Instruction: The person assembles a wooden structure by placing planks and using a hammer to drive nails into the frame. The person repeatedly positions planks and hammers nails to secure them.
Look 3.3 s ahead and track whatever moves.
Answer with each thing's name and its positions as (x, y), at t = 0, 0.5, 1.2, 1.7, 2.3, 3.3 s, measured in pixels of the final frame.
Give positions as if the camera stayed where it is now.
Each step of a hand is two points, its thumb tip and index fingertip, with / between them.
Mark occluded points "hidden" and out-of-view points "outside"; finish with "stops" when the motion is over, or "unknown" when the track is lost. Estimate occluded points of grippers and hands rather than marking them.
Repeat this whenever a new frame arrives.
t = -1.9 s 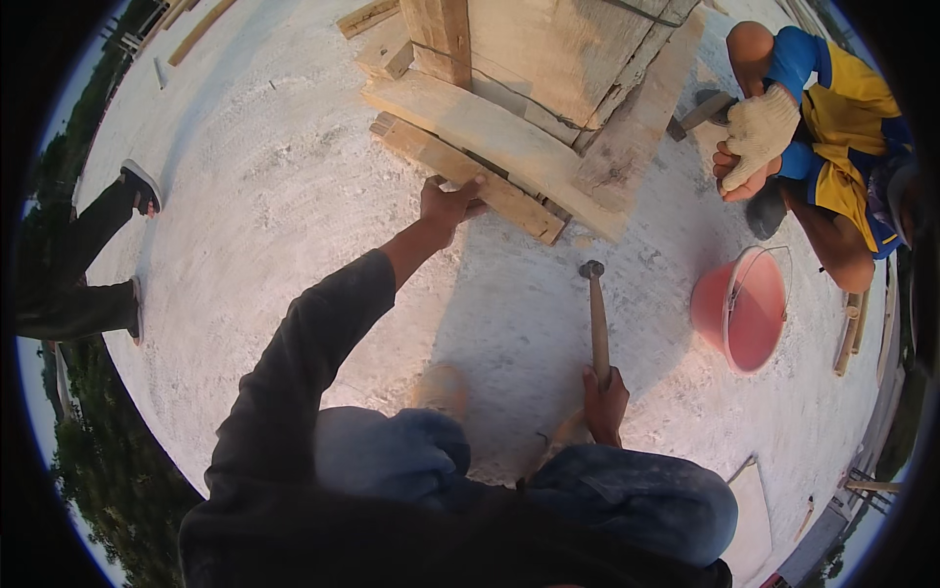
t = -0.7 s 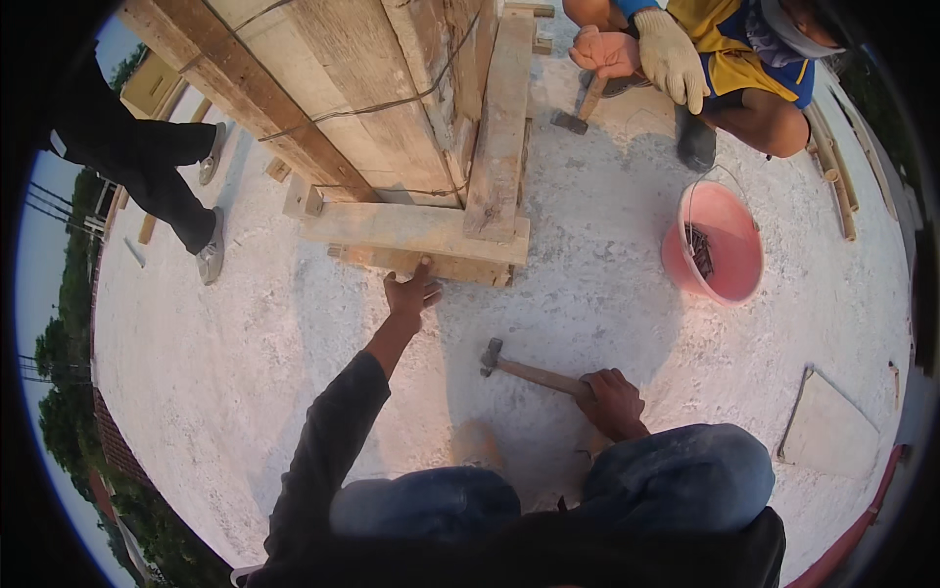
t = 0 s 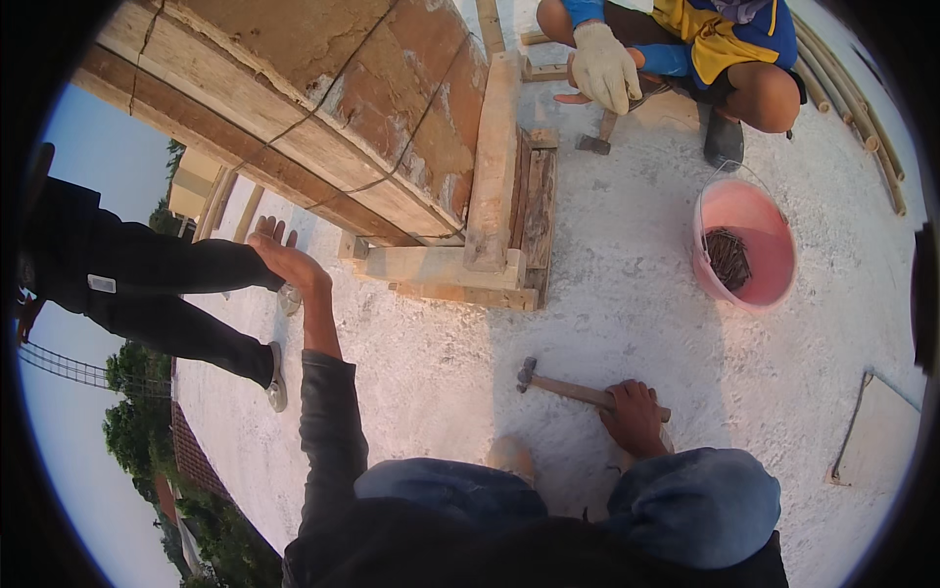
left hand: (255, 240)/(269, 222) (239, 165)/(252, 150) (227, 176)/(261, 174) (233, 167)/(269, 154) (234, 166)/(269, 162) (239, 173)/(265, 163)

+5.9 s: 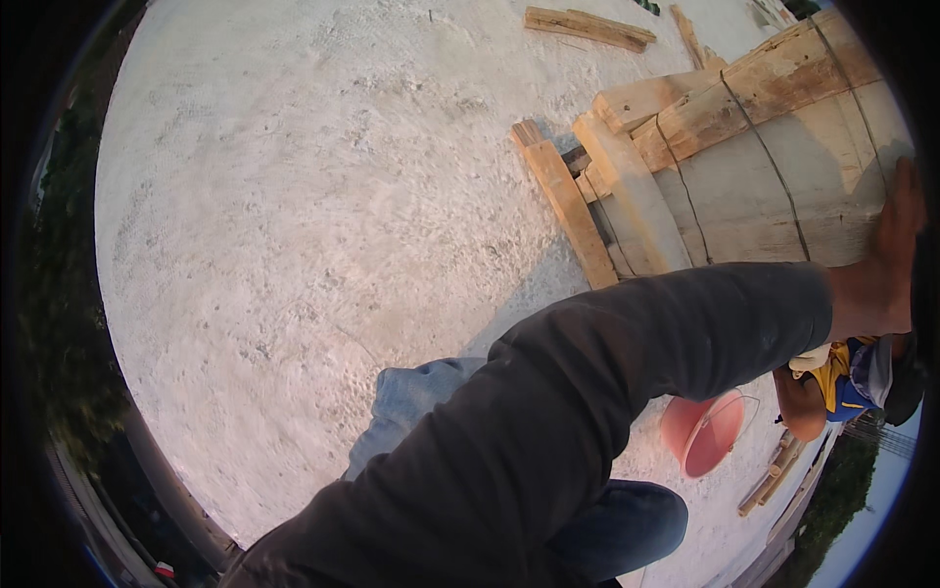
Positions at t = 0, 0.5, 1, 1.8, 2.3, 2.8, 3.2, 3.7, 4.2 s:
short light wooden plank: (573, 213) (573, 213) (573, 213) (573, 213) (573, 213) (573, 213) (564, 225) (538, 280) (519, 282)

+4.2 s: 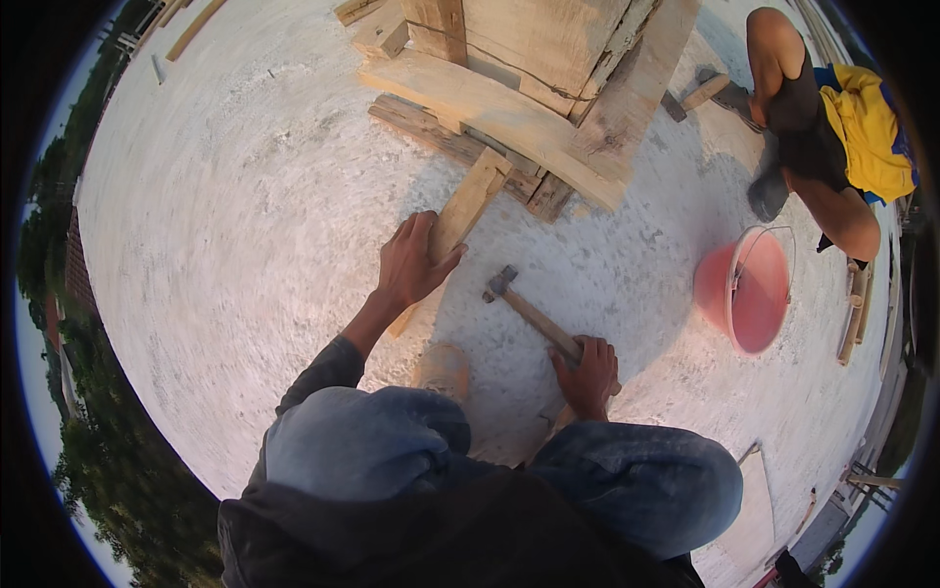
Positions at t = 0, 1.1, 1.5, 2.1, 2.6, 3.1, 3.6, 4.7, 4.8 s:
short light wooden plank: (448, 238) (425, 220) (418, 186) (420, 177) (446, 233) (494, 180) (477, 171) (447, 202) (445, 210)
left hand: (461, 250)/(434, 218) (441, 227)/(408, 199) (433, 217)/(390, 178) (434, 180)/(411, 150) (457, 247)/(474, 210) (493, 194)/(508, 174) (467, 182)/(487, 158) (435, 219)/(449, 186) (436, 232)/(446, 190)

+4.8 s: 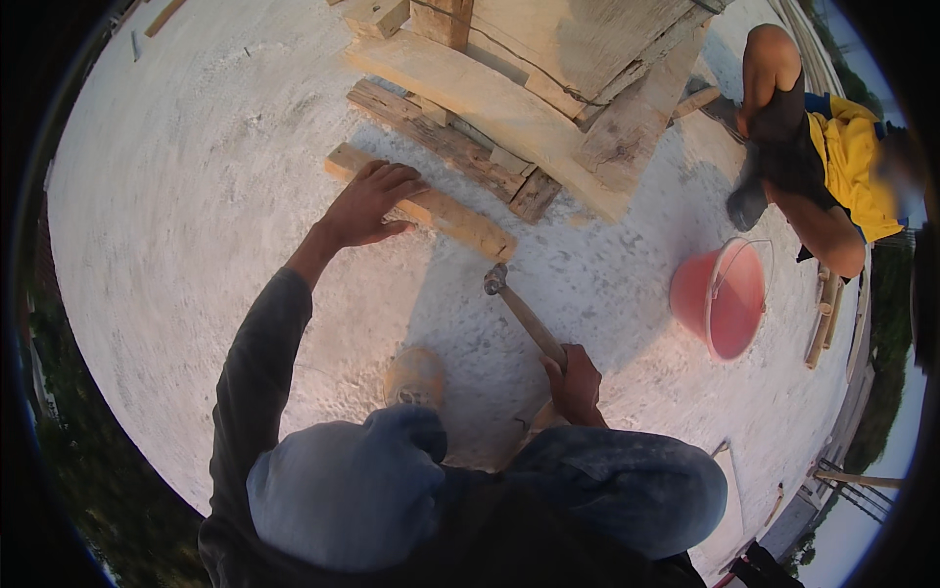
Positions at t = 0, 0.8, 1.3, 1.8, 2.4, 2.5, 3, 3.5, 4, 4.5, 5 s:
wooden-handled hammer: (538, 329) (572, 248) (571, 255) (557, 262) (560, 259) (566, 273) (586, 325) (576, 325) (575, 327) (561, 296) (550, 241)
short light wooden plank: (421, 201) (421, 201) (421, 201) (421, 201) (421, 201) (421, 203) (453, 153) (457, 148) (458, 141) stops
left hand: (412, 228)/(424, 184) (433, 247)/(424, 186) (434, 250)/(427, 189) (432, 244)/(423, 182) (426, 236)/(425, 186) (420, 228)/(426, 186) (449, 174)/(463, 145) (438, 158)/(454, 140) (444, 160)/(454, 139) (455, 187)/(454, 139) (455, 193)/(455, 139)
right hand: (543, 360)/(560, 349) (580, 288)/(591, 290) (574, 288)/(589, 296) (558, 293)/(577, 295) (564, 289)/(580, 301) (564, 307)/(575, 317) (577, 358)/(579, 369) (570, 359)/(576, 370) (569, 359)/(576, 371) (560, 340)/(574, 319) (547, 287)/(559, 277)

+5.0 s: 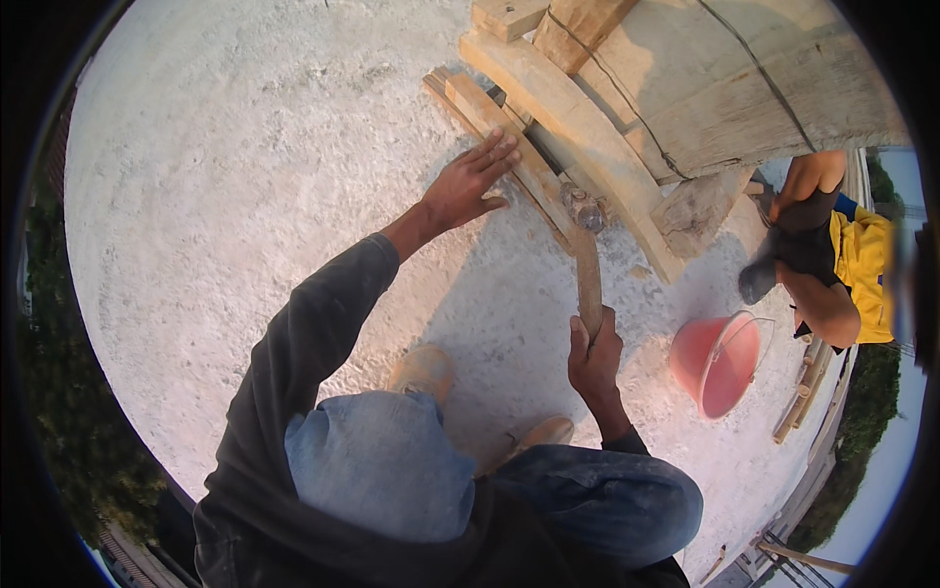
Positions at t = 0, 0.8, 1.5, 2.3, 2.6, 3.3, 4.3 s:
wooden-handled hammer: (589, 276) (525, 419) (539, 404) stops
short light wooden plank: (517, 154) (520, 164) (518, 167) (518, 167) (518, 167) hidden (508, 252)
left hand: (504, 205)/(520, 154) (520, 221)/(534, 169) outside (505, 1)/outside outside outside outside
right hand: (573, 317)/(584, 310) (540, 440)/(559, 426) (533, 429)/(551, 416) (523, 428)/(546, 414) (523, 425)/(546, 414) (523, 426)/(545, 417) (527, 336)/(549, 306)

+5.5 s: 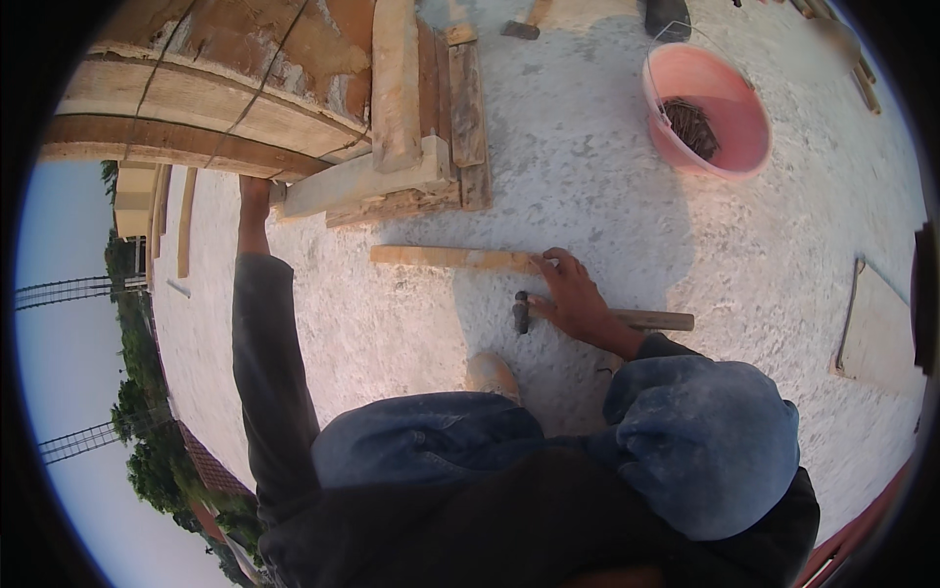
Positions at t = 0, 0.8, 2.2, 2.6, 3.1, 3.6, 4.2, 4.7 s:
short light wooden plank: (460, 259) (459, 257) (450, 257) (428, 233) (431, 215) (421, 204) (419, 212) (420, 212)
left hand: (263, 157)/(258, 145) (266, 158)/(261, 141) (271, 173)/(271, 152) (278, 167)/(273, 148) (278, 153)/(282, 146) (284, 153)/(281, 147) (423, 237)/(404, 217) (422, 232)/(403, 213)
right hand: (536, 302)/(536, 259) (538, 301)/(536, 259) (517, 274)/(516, 238) (510, 249)/(494, 222) (495, 226)/(471, 201) (473, 219)/(458, 193) (476, 216)/(466, 196) (504, 218)/(495, 186)

